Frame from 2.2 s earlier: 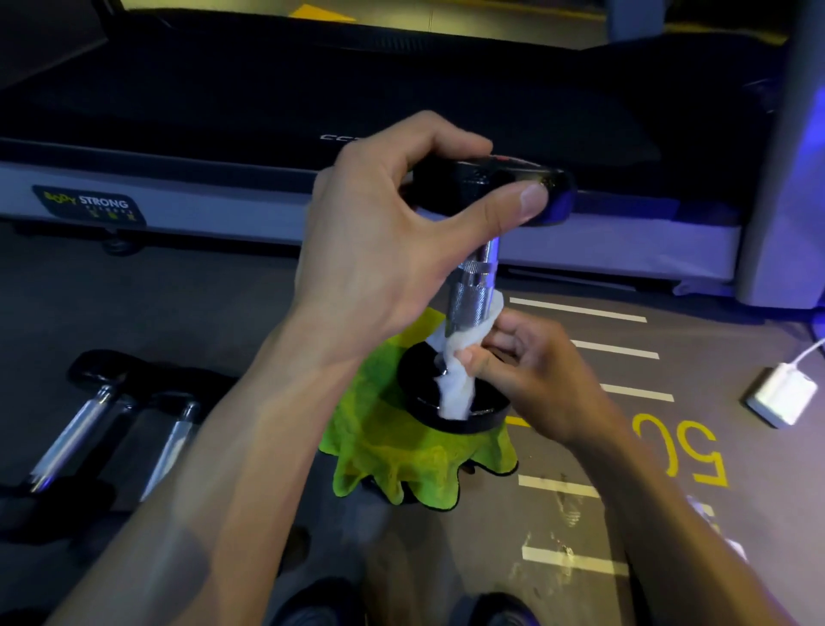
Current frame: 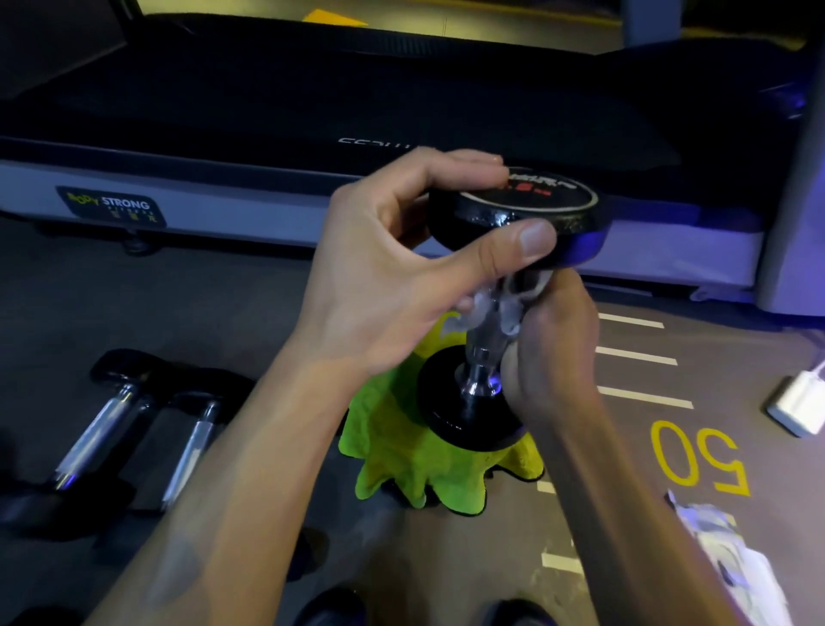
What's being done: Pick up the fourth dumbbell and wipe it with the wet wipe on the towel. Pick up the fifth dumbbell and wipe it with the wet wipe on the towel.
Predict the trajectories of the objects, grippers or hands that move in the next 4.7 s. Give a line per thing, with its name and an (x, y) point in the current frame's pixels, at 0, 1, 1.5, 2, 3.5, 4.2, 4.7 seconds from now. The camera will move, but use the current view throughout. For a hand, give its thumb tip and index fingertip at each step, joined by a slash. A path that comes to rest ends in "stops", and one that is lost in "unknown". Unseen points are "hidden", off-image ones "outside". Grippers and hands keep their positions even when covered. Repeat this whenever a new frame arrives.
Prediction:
black dumbbell with chrome handle: (492, 323) (459, 321) (231, 443) outside outside hidden hidden
black dumbbell with chrome handle: hidden outside outside outside (96, 455) (420, 285) (425, 288)
white wet wipe: (503, 307) (483, 344) (353, 479) outside (360, 442) (502, 358) (475, 304)
left hand: (526, 237)/(496, 188) (468, 306)/(466, 290) (232, 417)/(262, 426) outside (100, 400)/(131, 413) (419, 239)/(423, 229) (441, 244)/(438, 229)
right hand: (496, 277)/(468, 308) (471, 362)/(436, 348) (333, 487)/(315, 474) outside (365, 434)/(346, 419) (526, 367)/(495, 366) (469, 303)/(451, 298)

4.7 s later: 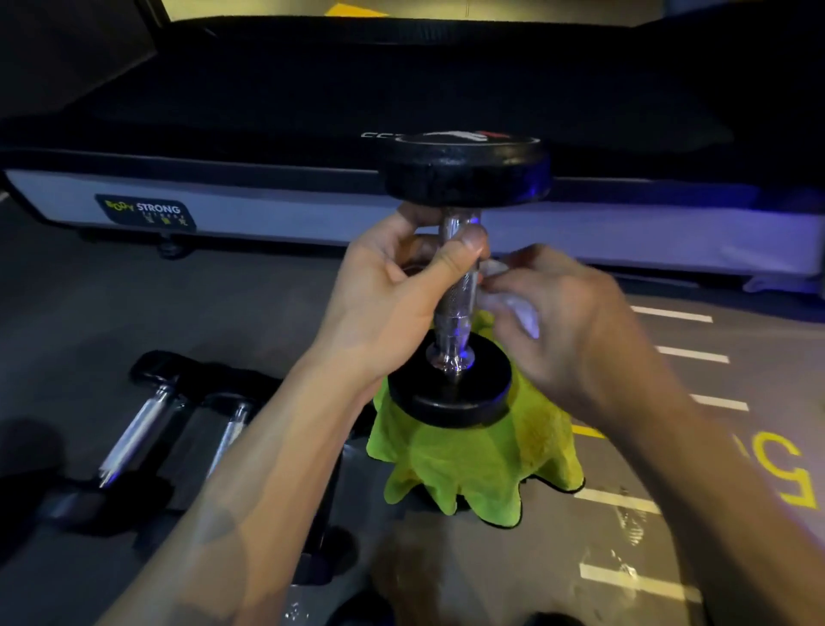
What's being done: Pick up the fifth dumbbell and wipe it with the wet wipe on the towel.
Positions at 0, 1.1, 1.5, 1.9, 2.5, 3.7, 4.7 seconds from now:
black dumbbell with chrome handle: (456, 290) (454, 285) (451, 282) (454, 281) (460, 281) (472, 264) (483, 264)
white wet wipe: (511, 305) (478, 340) (477, 348) (459, 358) (466, 321) (473, 301) (497, 221)
left hand: (473, 242)/(469, 225) (475, 196)/(423, 130) (476, 187)/(417, 127) (479, 185)/(420, 126) (484, 194)/(431, 127) (445, 96)/(452, 129) (461, 93)/(468, 131)
right hand: (503, 304)/(484, 299) (436, 363)/(457, 330) (484, 352)/(444, 328) (444, 396)/(417, 373) (453, 329)/(428, 319) (466, 326)/(463, 277) (473, 290)/(461, 252)

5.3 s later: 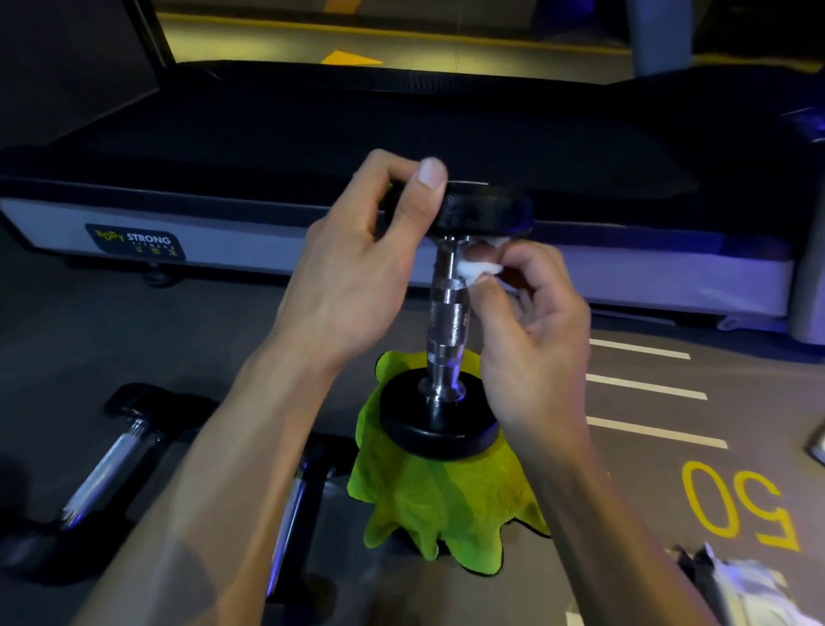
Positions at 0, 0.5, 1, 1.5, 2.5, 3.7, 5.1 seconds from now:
black dumbbell with chrome handle: (449, 319) (441, 318) (431, 314) (428, 314) (439, 329) stops
white wet wipe: (480, 268) (463, 291) (443, 329) (441, 344) (422, 365) (441, 398) (452, 386)
left hand: (431, 157)/(440, 195) (424, 155)/(432, 188) (397, 159)/(405, 198) (390, 166)/(405, 201) (421, 173)/(434, 188) (403, 181)/(427, 197) (409, 178)/(424, 187)
right hand: (481, 280)/(471, 262) (432, 331)/(433, 324) (422, 359)/(421, 367) (435, 362)/(438, 354) (415, 399)/(396, 386) (423, 410)/(443, 405) (457, 397)/(461, 402)

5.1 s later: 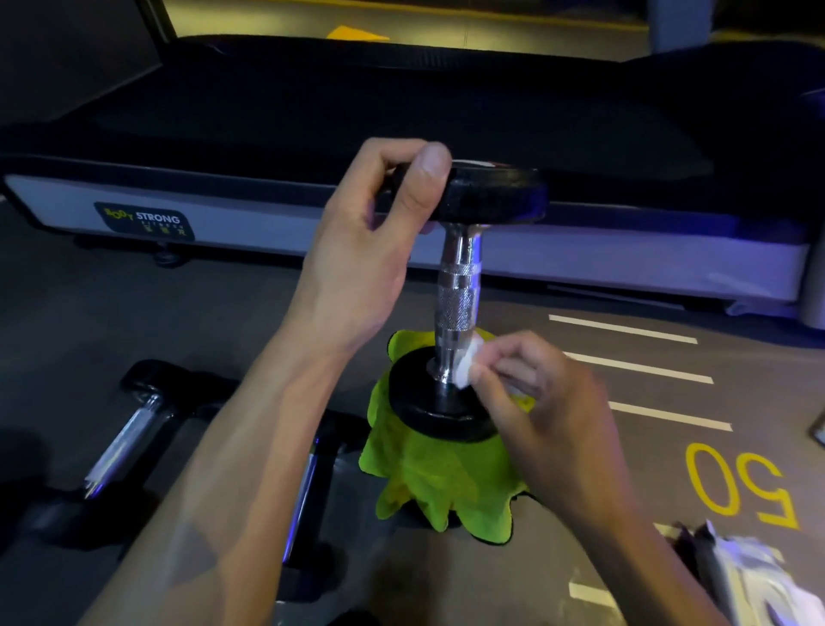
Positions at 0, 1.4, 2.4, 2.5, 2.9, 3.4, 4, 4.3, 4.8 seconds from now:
black dumbbell with chrome handle: (458, 299) (461, 304) (468, 311) (469, 308) (463, 305) (472, 308) (473, 310) (473, 304) (471, 300)
white wet wipe: (469, 360) (506, 340) (454, 375) (457, 377) (456, 386) (440, 380) (459, 376) (455, 359) (451, 353)
left hand: (437, 147)/(449, 157) (441, 156)/(458, 164) (456, 160)/(476, 166) (459, 156)/(474, 163) (454, 159)/(467, 160) (475, 159)/(488, 164) (475, 168)/(485, 168) (468, 161)/(481, 163) (456, 158)/(471, 162)
right hand: (474, 371)/(478, 375) (509, 306)/(530, 338) (445, 384)/(436, 331) (442, 378)/(435, 349) (423, 362)/(441, 352) (439, 382)/(438, 341) (456, 378)/(471, 370) (469, 343)/(450, 342) (496, 350)/(480, 294)

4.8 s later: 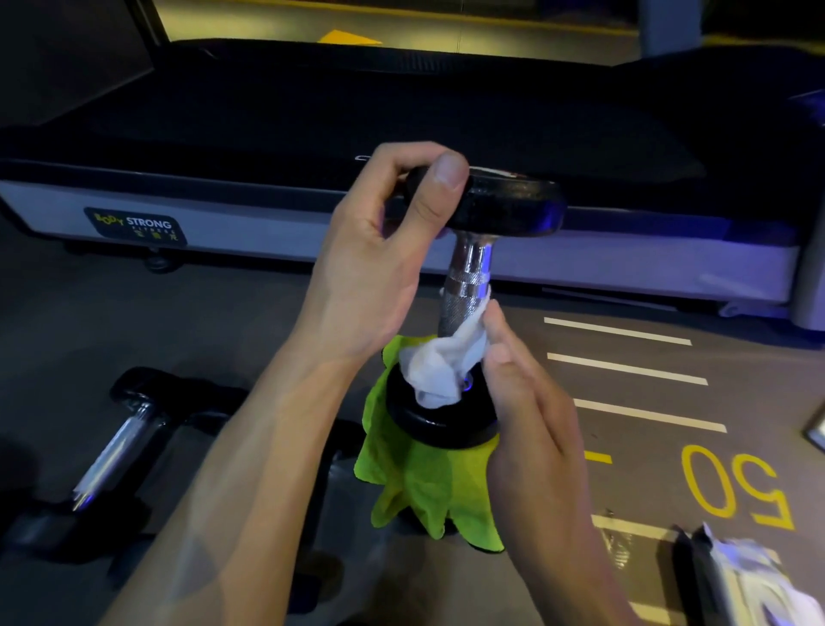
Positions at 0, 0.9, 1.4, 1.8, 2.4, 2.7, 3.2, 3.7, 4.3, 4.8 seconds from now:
black dumbbell with chrome handle: (464, 307) (468, 308) (461, 300) (465, 298) (450, 295) (455, 299) (448, 297) (456, 303) (466, 309) (462, 309)
white wet wipe: (445, 361) (458, 314) (454, 288) (436, 306) (481, 246) (459, 252) (425, 289) (437, 300) (451, 332) (456, 303)
left hand: (448, 164)/(463, 168) (457, 151)/(467, 161) (445, 150)/(454, 165) (447, 151)/(459, 161) (430, 146)/(444, 163) (443, 155)/(450, 170) (422, 156)/(424, 172) (449, 168)/(432, 178) (464, 180)/(456, 174) (464, 175)/(445, 177)
right hand: (490, 358)/(473, 300) (452, 293)/(443, 294) (445, 264)/(438, 262) (492, 229)/(447, 267) (474, 226)/(455, 242) (454, 224)/(439, 225) (461, 222)/(423, 256) (410, 246)/(407, 248) (478, 244)/(458, 242) (448, 277)/(428, 267)

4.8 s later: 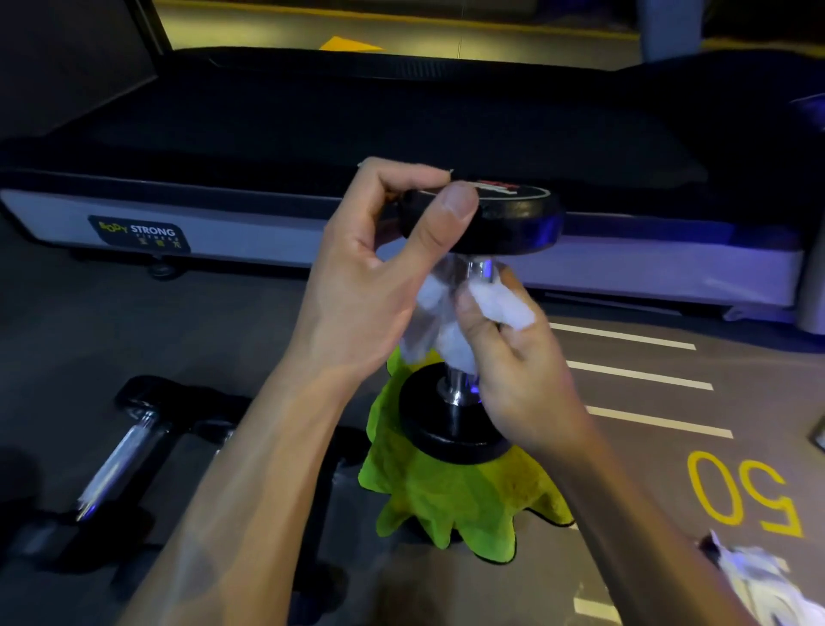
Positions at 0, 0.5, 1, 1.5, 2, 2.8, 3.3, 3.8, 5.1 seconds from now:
white wet wipe: (462, 314) (441, 367) (484, 413) (400, 385) (446, 443) (515, 325) (498, 289) (479, 284) (469, 281)
left hand: (471, 190)/(452, 190) (459, 199)/(452, 191) (479, 193)/(463, 188) (477, 206)/(464, 192) (459, 204)/(452, 194) (456, 194)/(453, 186) (464, 189)/(460, 186) (479, 186)/(468, 185) (475, 188)/(470, 184)
right hand: (454, 289)/(433, 278) (428, 362)/(436, 351) (496, 416)/(466, 369) (394, 452)/(385, 386) (480, 479)/(460, 412) (485, 293)/(428, 340) (491, 286)/(456, 273) (478, 289)/(450, 276) (471, 254)/(462, 236)

